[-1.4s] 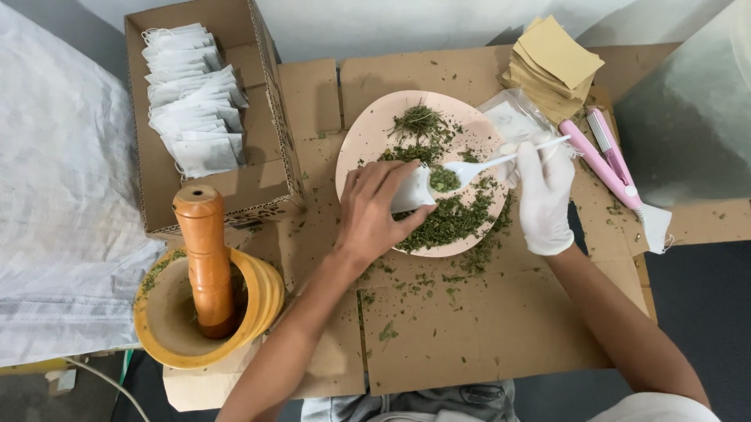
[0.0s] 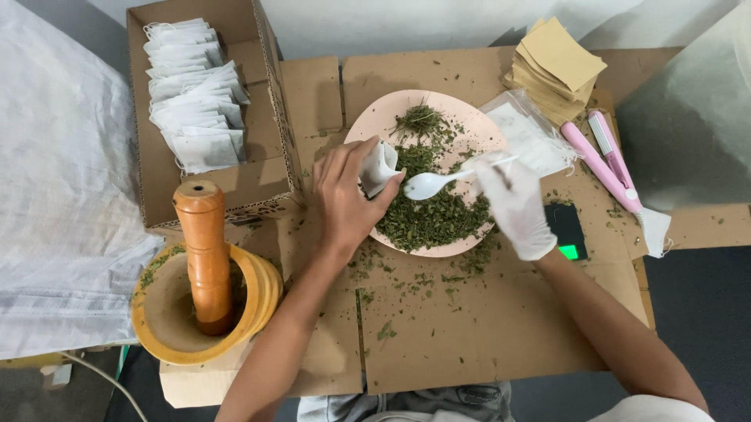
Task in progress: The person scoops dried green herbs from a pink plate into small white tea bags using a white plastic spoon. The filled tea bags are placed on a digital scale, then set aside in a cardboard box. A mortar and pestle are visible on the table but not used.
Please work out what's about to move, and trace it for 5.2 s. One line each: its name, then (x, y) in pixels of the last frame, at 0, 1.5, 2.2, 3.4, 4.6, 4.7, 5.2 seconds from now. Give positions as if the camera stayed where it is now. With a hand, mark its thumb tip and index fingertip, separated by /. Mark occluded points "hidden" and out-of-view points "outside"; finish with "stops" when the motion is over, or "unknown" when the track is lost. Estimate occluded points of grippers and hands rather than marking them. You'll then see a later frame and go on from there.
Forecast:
white plastic spoon: (452, 177) (456, 179) (498, 158) (474, 172) (450, 180) (456, 175) (466, 181)
white drawstring tea bag: (379, 169) (389, 172) (410, 184) (405, 187) (382, 170) stops
left hand: (397, 177)/(375, 143) (408, 185)/(385, 145) (426, 202)/(410, 157) (423, 195)/(408, 158) (406, 177)/(376, 140) stops
right hand: (471, 167)/(459, 171) (474, 165)/(460, 170) (534, 140)/(513, 149) (511, 176)/(493, 180) (465, 169)/(455, 175) (475, 162)/(464, 167) (480, 163)/(471, 173)

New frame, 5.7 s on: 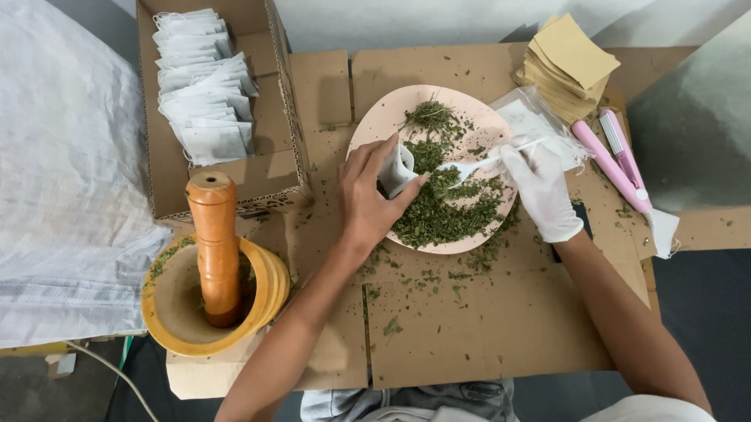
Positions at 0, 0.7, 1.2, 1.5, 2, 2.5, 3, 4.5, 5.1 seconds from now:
white plastic spoon: (483, 163) (492, 166) (472, 199) (478, 181) (476, 188) (486, 178) (449, 204) stops
white drawstring tea bag: (398, 170) (425, 184) (428, 186) (423, 183) (427, 189) (423, 186) (402, 167) (431, 191) (423, 181)
left hand: (424, 179)/(396, 138) (439, 199)/(427, 160) (440, 200)/(432, 161) (420, 180)/(424, 155) (419, 170)/(422, 158) (414, 166)/(415, 156) (381, 153)/(377, 137) (424, 180)/(422, 176) (424, 179)/(421, 176)
right hand: (501, 152)/(491, 163) (521, 159)/(501, 165) (477, 198)/(470, 201) (502, 181)/(485, 183) (487, 187)/(475, 189) (517, 182)/(504, 182) (472, 176)/(474, 149) (442, 150)/(436, 153) (443, 150)/(436, 153)

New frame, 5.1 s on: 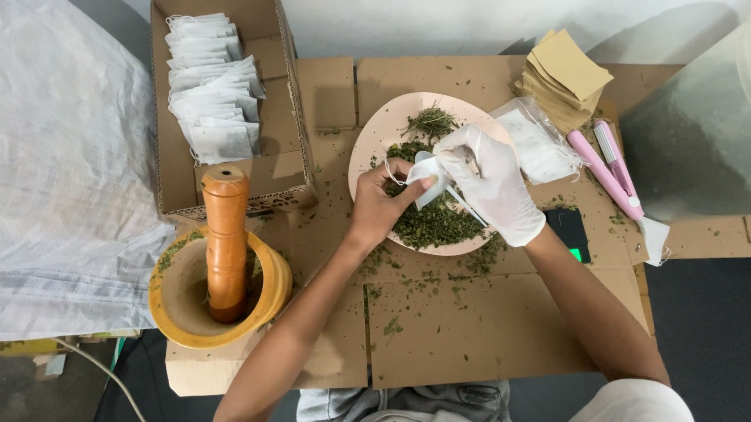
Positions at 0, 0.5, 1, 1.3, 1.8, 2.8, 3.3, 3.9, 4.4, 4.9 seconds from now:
white drawstring tea bag: (428, 181) (424, 184) (428, 171) (426, 170) (422, 170) (426, 174) (430, 177) (432, 177) (475, 186) (572, 202)
left hand: (428, 179)/(426, 176) (425, 177)/(424, 178) (433, 192)/(428, 167) (436, 189)/(434, 164) (434, 182)/(425, 157) (427, 185)/(427, 167) (422, 173)/(420, 177) (417, 173)/(422, 179) (457, 185)/(463, 182) (557, 184)/(563, 185)
right hand: (448, 151)/(442, 154) (449, 149)/(443, 151) (455, 142)/(451, 141) (458, 139)/(455, 139) (436, 158)/(445, 163) (443, 154)/(442, 162) (444, 155)/(440, 160) (451, 155)/(445, 151) (497, 178)/(497, 164) (594, 202)/(595, 197)

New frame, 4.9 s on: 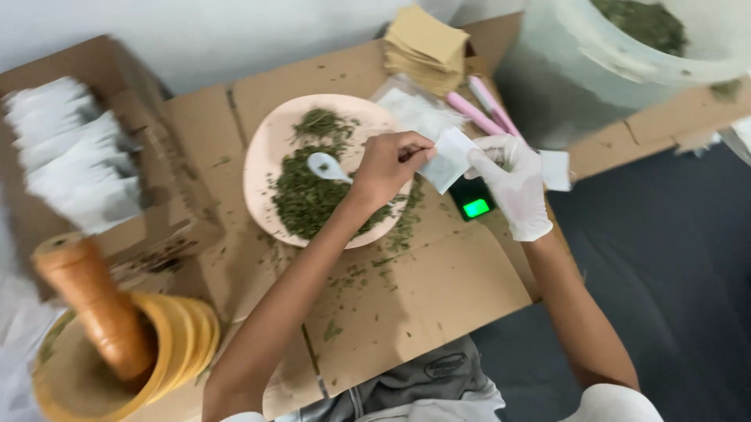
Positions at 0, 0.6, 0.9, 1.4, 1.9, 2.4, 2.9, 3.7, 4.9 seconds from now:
white plastic spoon: (343, 177) (343, 177) (343, 177) (343, 177) (343, 177) (343, 177) (346, 183) (372, 138) (358, 146)
white drawstring tea bag: (447, 159) (472, 175) (471, 173) (471, 173) (463, 170) (355, 179) (302, 173) (305, 183) (322, 160)
left hand: (429, 147)/(436, 146) (451, 159)/(457, 157) (436, 154)/(441, 155) (428, 149)/(433, 152) (426, 150)/(431, 142) (342, 164)/(355, 166) (295, 162)/(302, 170) (316, 182)/(309, 183) (305, 172)/(304, 158)
right hand: (469, 152)/(470, 148) (498, 169)/(500, 162) (523, 162)/(523, 158) (525, 162)/(524, 161) (485, 165)/(488, 160) (366, 158)/(366, 145) (363, 190)/(368, 181) (387, 138)/(393, 127) (371, 146)/(371, 142)

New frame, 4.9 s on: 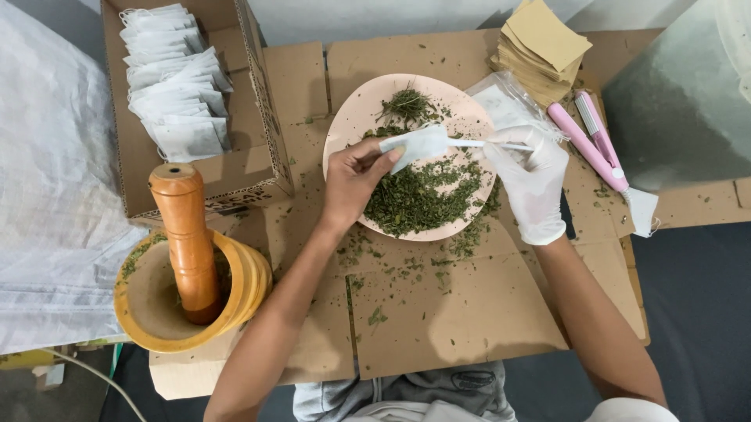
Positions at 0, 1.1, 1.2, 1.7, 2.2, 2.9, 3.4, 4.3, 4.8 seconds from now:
white plastic spoon: (467, 143) (464, 152) (460, 158) (457, 160) (464, 148) (456, 145) (425, 169) stops
white drawstring tea bag: (415, 147) (419, 161) (415, 168) (410, 168) (400, 155) (382, 127) (406, 136) (430, 186) (424, 189)
left hand: (397, 155)/(399, 141) (392, 150)/(408, 146) (391, 149)/(406, 145) (387, 152)/(399, 152) (371, 143)/(385, 147) (370, 137)/(368, 125) (386, 147)/(390, 137) (447, 201)/(446, 188) (446, 192)/(441, 199)
right hand: (480, 147)/(483, 142) (478, 148)/(472, 152) (477, 151)/(470, 155) (477, 150)/(472, 160) (488, 136)/(483, 142) (476, 150)/(472, 151) (453, 156)/(461, 138) (452, 178)/(451, 167) (446, 183)/(450, 175)

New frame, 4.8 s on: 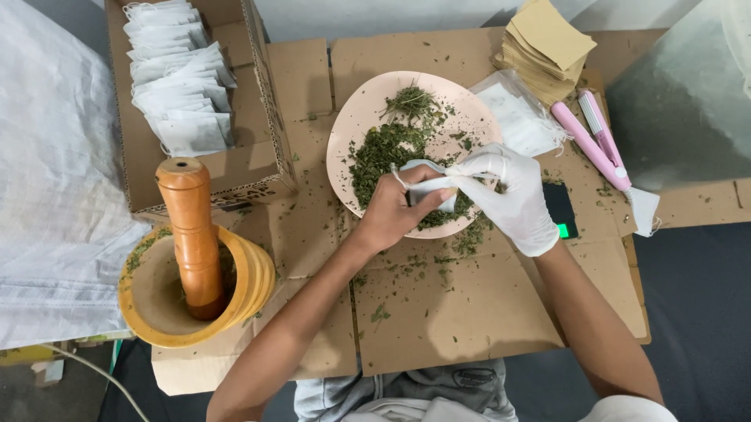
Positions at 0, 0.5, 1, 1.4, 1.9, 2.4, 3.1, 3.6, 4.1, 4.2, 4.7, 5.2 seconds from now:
white drawstring tea bag: (429, 186) (442, 180) (443, 163) (443, 160) (443, 168) (544, 179) (582, 195) stops
left hand: (451, 189)/(446, 196) (449, 188)/(445, 190) (439, 182)/(443, 171) (439, 177)/(443, 167) (424, 170)/(429, 184) (535, 152)/(519, 171) (576, 170)/(562, 176) (565, 159)/(550, 156) (562, 155)/(551, 152) (564, 155)/(550, 152) (562, 158)/(546, 155) (561, 160)/(545, 168)
right hand: (451, 180)/(456, 173) (468, 165)/(473, 161) (453, 175)/(458, 186) (470, 183)/(458, 167) (449, 173)/(451, 159) (555, 187)/(557, 186) (591, 213)/(594, 208) (623, 213)/(619, 211) (621, 213)/(618, 209) (621, 213)/(617, 208) (618, 214)/(619, 204) (609, 212)/(615, 199)

